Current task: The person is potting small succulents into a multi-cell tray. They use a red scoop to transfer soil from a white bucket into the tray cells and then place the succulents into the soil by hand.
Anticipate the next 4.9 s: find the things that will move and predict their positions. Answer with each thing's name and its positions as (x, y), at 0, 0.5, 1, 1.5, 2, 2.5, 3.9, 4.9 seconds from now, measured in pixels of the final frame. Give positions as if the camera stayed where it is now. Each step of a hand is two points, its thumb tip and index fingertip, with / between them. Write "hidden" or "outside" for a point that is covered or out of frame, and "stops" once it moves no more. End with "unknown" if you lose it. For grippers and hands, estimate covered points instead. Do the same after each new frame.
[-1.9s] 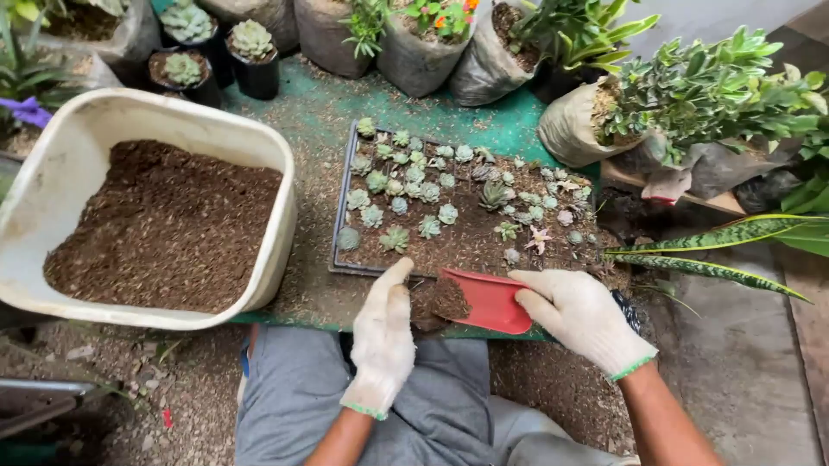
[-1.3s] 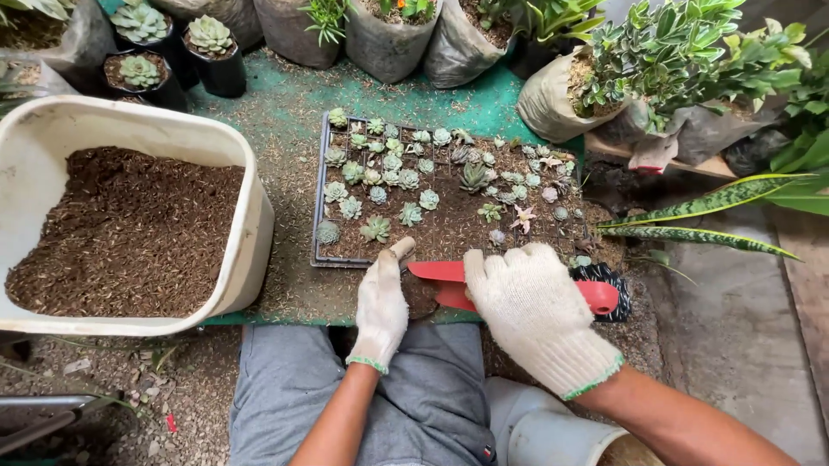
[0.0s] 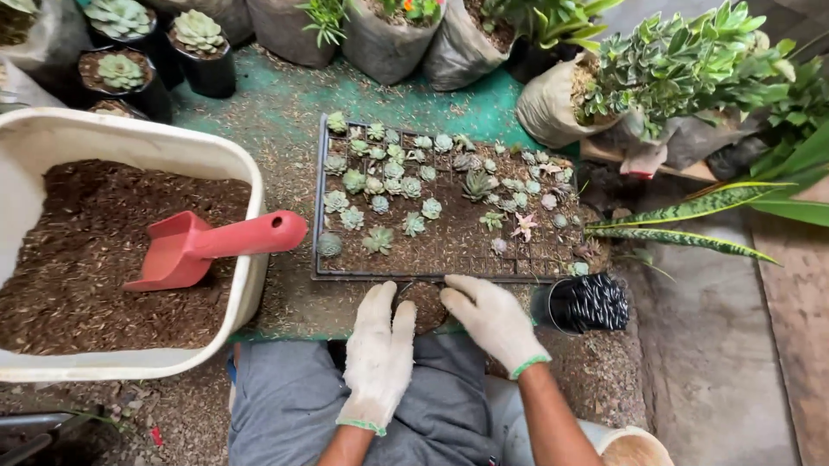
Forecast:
left hand: (405, 307)/(389, 286) (412, 309)/(397, 283) (413, 302)/(401, 284) (414, 315)/(403, 283) (412, 313)/(406, 282) (413, 294)/(408, 280) (421, 300)/(409, 295) (411, 294)/(401, 281)
right hand: (445, 294)/(446, 281) (425, 301)/(433, 278) (434, 307)/(432, 298) (434, 311)/(439, 285) (444, 308)/(434, 283) (428, 290)/(430, 278) (437, 298)/(432, 296) (432, 289)/(429, 278)

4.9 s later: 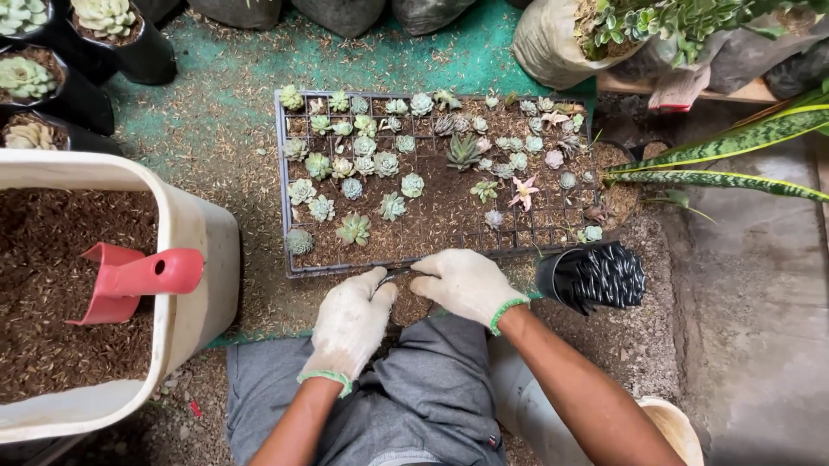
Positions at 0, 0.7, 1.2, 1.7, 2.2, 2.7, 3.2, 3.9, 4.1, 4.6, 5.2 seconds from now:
red plastic scoop: (117, 278) (117, 278) (117, 278) (117, 278) (65, 252) (118, 310) (132, 288) (480, 297) (469, 297) (471, 278) (257, 185)
small black pot of soil: (407, 298) (403, 297) (409, 301) (309, 364) hidden hidden hidden (401, 307) (407, 307) (402, 309) (382, 320)
left hand: (388, 286)/(381, 269) (402, 310)/(391, 273) (411, 297)/(386, 297) (230, 328)/(213, 309) outside outside outside (360, 278)/(380, 245) (371, 275)/(391, 247) (365, 281)/(387, 252) (307, 373)/(291, 328)
right hand: (406, 284)/(408, 266) (412, 305)/(409, 279) (426, 287)/(425, 271) (256, 278)/(247, 219) (136, 242)/(131, 233) (154, 305)/(157, 294) (172, 319)/(189, 311) (510, 321)/(502, 301) (511, 317)/(512, 297) (535, 303)/(519, 282) (286, 261)/(241, 191)

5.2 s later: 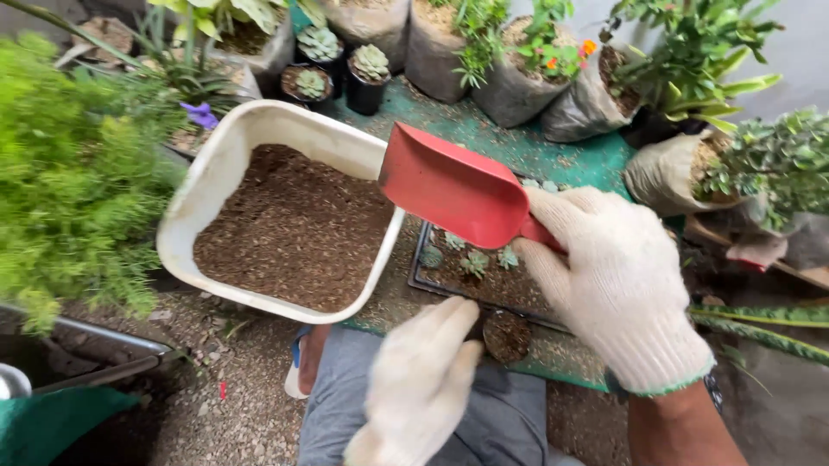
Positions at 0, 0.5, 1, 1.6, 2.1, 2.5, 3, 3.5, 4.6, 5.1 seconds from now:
red plastic scoop: (477, 198) (308, 239) (353, 246) (566, 332) (570, 348) (578, 336) (326, 221) (330, 233) stops
left hand: (472, 346)/(472, 307) (223, 193)/(219, 165) (212, 194)/(225, 161) (481, 318)/(487, 290) (504, 307)/(507, 292) (493, 303)/(497, 289) (477, 314)/(475, 298) (489, 331)/(474, 308) (495, 324)/(484, 307) (501, 341)/(483, 306)
right hand: (521, 248)/(512, 193) (368, 246)/(354, 243) (399, 261)/(378, 238) (603, 367)/(611, 368) (644, 378)/(623, 358) (642, 368)/(630, 347) (392, 227)/(375, 221) (524, 330)/(527, 315) (510, 344)/(515, 319) (514, 329)/(514, 315)

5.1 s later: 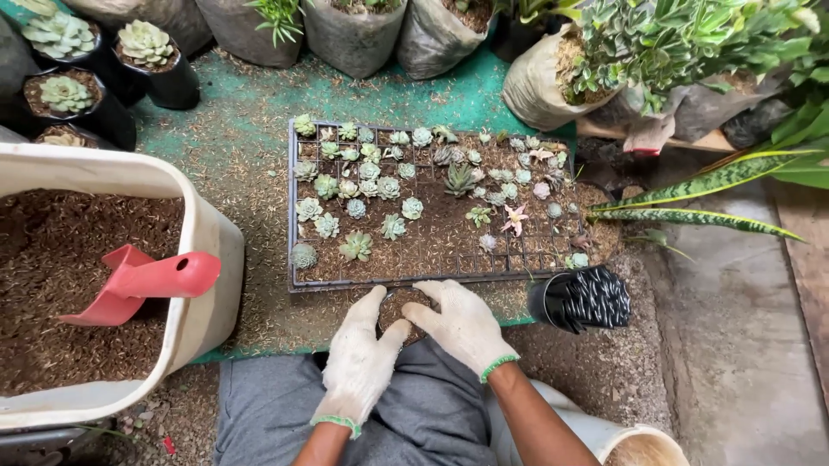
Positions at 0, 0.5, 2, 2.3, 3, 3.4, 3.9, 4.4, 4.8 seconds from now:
small pale green succulent: (392, 227) (392, 227) (392, 227) (392, 235) (409, 265) (409, 320) (407, 310) (410, 317) (410, 317)
left hand: (399, 323)/(379, 287) (404, 345)/(376, 278) (405, 311)/(381, 275) (399, 315)/(377, 280) (387, 313)/(375, 283) (382, 322)/(380, 290) (389, 322)/(393, 296) (402, 319)/(398, 307) (394, 318)/(397, 308)
right hand: (407, 307)/(414, 286) (414, 306)/(418, 286) (404, 232)/(383, 203) (395, 239)/(390, 215) (408, 270)/(402, 270) (415, 326)/(403, 316) (415, 312)/(412, 292) (412, 301)/(410, 312) (413, 325)/(410, 307)

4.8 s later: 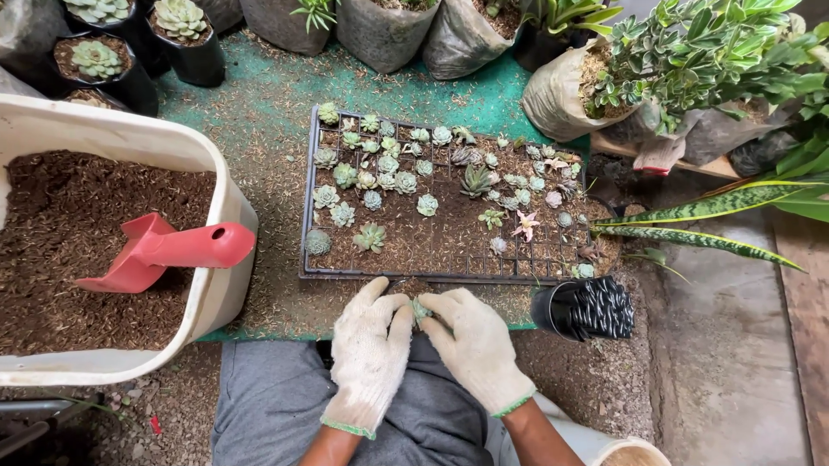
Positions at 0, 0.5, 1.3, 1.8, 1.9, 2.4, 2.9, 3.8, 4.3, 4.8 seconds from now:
small pale green succulent: (420, 311) (412, 309) (401, 310) (404, 310) (408, 311) (408, 310) (407, 309) (412, 312) (412, 308) (427, 313)
left hand: (404, 310)/(406, 301) (395, 318)/(399, 289) (389, 317)/(395, 289) (387, 316)/(389, 287) (388, 315)/(387, 284) (401, 320)/(400, 296) (400, 319)/(399, 296) (386, 315)/(374, 283) (411, 315)/(382, 280) (431, 310)/(400, 274)
right hand: (424, 318)/(420, 301) (419, 316)/(418, 299) (420, 315)/(424, 321) (409, 319)/(413, 313) (416, 325)/(415, 305) (416, 321)/(413, 307) (415, 322)/(412, 305) (453, 310)/(442, 293) (411, 334)/(421, 277) (437, 344)/(432, 278)

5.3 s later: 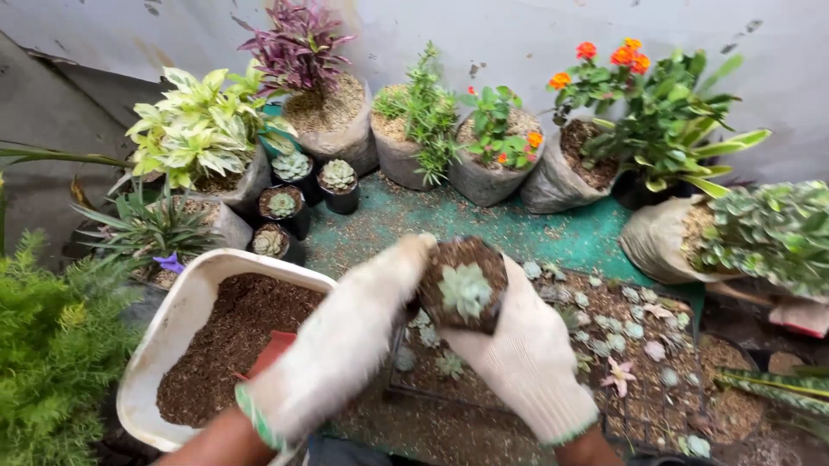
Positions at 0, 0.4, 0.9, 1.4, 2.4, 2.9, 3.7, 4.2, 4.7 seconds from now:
small black pot of soil: (462, 285) (345, 216) (335, 228) (327, 224) stops
small pale green succulent: (465, 290) (340, 213) (330, 223) (320, 218) hidden hidden (319, 223) stops
folded black plastic planting bag: hidden hidden hidden hidden hidden outside outside (506, 465) (468, 443)
left hand: (423, 237)/(447, 280) (315, 149)/(320, 195) (319, 175)/(308, 212) (318, 164)/(295, 204) outside/(606, 393) outside/(654, 461) outside/(555, 448) outside/(496, 446) (442, 455)/(450, 425)
right hand: (441, 333)/(490, 255) (337, 240)/(361, 197) (336, 247)/(349, 212) (331, 250)/(348, 219) outside/(690, 419) outside/(706, 439) outside/(639, 451) outside/(514, 441) outside/(482, 439)

